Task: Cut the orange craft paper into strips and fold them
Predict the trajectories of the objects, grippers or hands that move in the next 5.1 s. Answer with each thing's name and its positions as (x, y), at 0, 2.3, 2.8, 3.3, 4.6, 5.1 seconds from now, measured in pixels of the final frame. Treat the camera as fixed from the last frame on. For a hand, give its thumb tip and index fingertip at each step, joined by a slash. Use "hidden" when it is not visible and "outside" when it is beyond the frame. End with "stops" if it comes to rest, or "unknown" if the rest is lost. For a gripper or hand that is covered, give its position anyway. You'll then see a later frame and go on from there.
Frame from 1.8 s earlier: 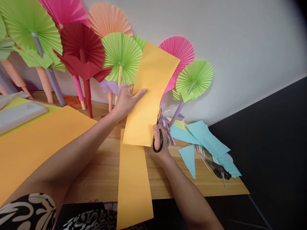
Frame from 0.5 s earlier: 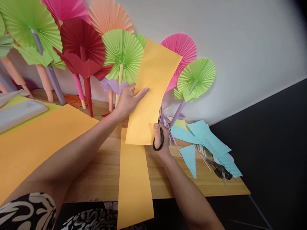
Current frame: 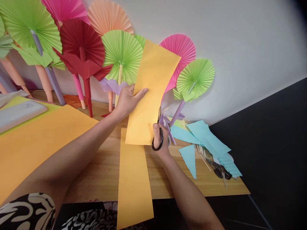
orange paper strip: (150, 94) (151, 105) (152, 106) (152, 105) (148, 105) (144, 107)
left hand: (150, 88)/(146, 93) (154, 96)/(151, 98) (154, 97)/(151, 99) (154, 97)/(153, 97) (152, 92)/(148, 96) (150, 90)/(147, 92)
right hand: (155, 123)/(158, 134) (157, 121)/(146, 122) (158, 121)/(149, 120) (158, 121)/(150, 126) (157, 122)/(156, 133) (153, 124)/(147, 130)

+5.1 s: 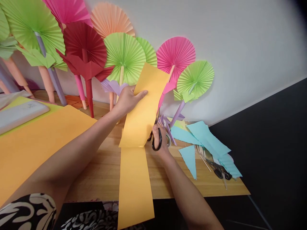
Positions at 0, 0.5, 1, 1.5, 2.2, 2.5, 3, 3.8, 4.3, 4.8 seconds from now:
orange paper strip: (144, 107) (147, 112) (148, 114) (149, 114) (149, 114) (149, 114) (149, 114) (147, 114) stops
left hand: (151, 90)/(148, 92) (152, 95)/(150, 96) (155, 98)/(154, 96) (155, 99)/(153, 94) (155, 99)/(153, 93) (155, 98)/(153, 94) (155, 98)/(153, 95) (154, 100)/(151, 95) (154, 101)/(151, 99) (156, 103)/(153, 98)
right hand: (154, 124)/(147, 130) (156, 122)/(149, 127) (158, 121)/(151, 126) (159, 121)/(152, 125) (159, 122)/(153, 127) (159, 122)/(157, 132) (159, 121)/(159, 132) (159, 122)/(152, 128) (159, 121)/(154, 131) (160, 121)/(154, 130)

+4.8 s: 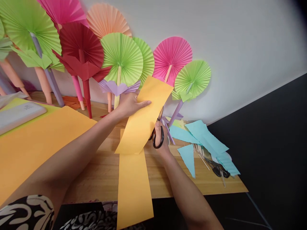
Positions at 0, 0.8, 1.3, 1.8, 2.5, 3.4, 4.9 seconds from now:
orange paper strip: (144, 116) (146, 116) (147, 116) (142, 121) (135, 128) (134, 136) (134, 138)
black-handled scissors: (159, 128) (161, 128) (161, 128) (161, 128) (153, 131) stops
right hand: (158, 120)/(152, 130) (159, 121)/(153, 129) (159, 121)/(155, 130) (158, 121)/(155, 131) (151, 124)/(147, 133) (146, 125)/(141, 126) (146, 125)/(148, 135)

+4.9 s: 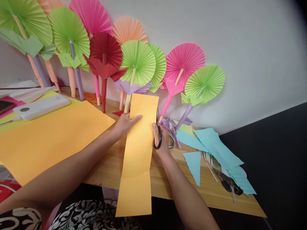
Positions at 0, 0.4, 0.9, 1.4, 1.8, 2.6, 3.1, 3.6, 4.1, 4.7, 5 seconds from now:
orange paper strip: (141, 134) (140, 134) (140, 135) (140, 137) (141, 138) (141, 138) (141, 139) (140, 140) (140, 146) stops
right hand: (153, 123)/(154, 133) (153, 123)/(152, 133) (155, 122)/(152, 128) (156, 122)/(154, 129) (155, 122)/(154, 130) (155, 122)/(155, 131) (154, 122)/(154, 132) (153, 123)/(153, 131) (157, 121)/(150, 122) (157, 122)/(152, 127) (157, 122)/(156, 130)

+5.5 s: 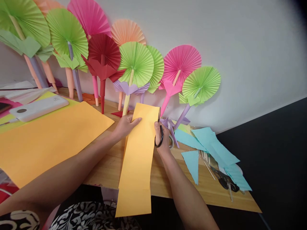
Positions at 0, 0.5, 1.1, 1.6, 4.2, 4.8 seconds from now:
orange paper strip: (140, 145) (139, 143) (135, 138) (131, 154) stops
orange paper strip: (134, 202) (134, 202) (134, 202) (134, 202) (134, 202) (121, 202)
black-handled scissors: (160, 128) (159, 128) (159, 127) (156, 130) (173, 158) (174, 159)
left hand: (144, 118)/(140, 122) (143, 117)/(140, 122) (139, 114)/(137, 118) (133, 116)/(138, 109) unknown
right hand: (156, 122)/(155, 131) (155, 122)/(154, 130) (164, 119)/(151, 124) (165, 121)/(144, 130) (172, 166)/(170, 155) (129, 193)/(130, 169)

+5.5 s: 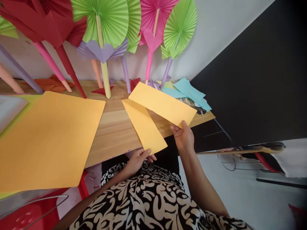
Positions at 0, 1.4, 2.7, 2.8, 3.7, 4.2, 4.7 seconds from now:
orange paper strip: (162, 104) (162, 123) (152, 122) (151, 122) (154, 121) stops
orange paper strip: (144, 126) (133, 129) (132, 128) (131, 127) (135, 129) (155, 118) (132, 129)
left hand: (153, 149)/(154, 158) (140, 153)/(145, 145) (129, 155)/(135, 151) (129, 156)/(136, 151) (132, 157)/(138, 155) (144, 147)/(144, 146) (124, 146)/(125, 148)
right hand: (182, 120)/(181, 120) (175, 139)/(167, 146) (166, 138)/(167, 151) (167, 138)/(167, 150) (168, 151)/(168, 153) (170, 113)/(166, 114) (173, 113)/(164, 111)

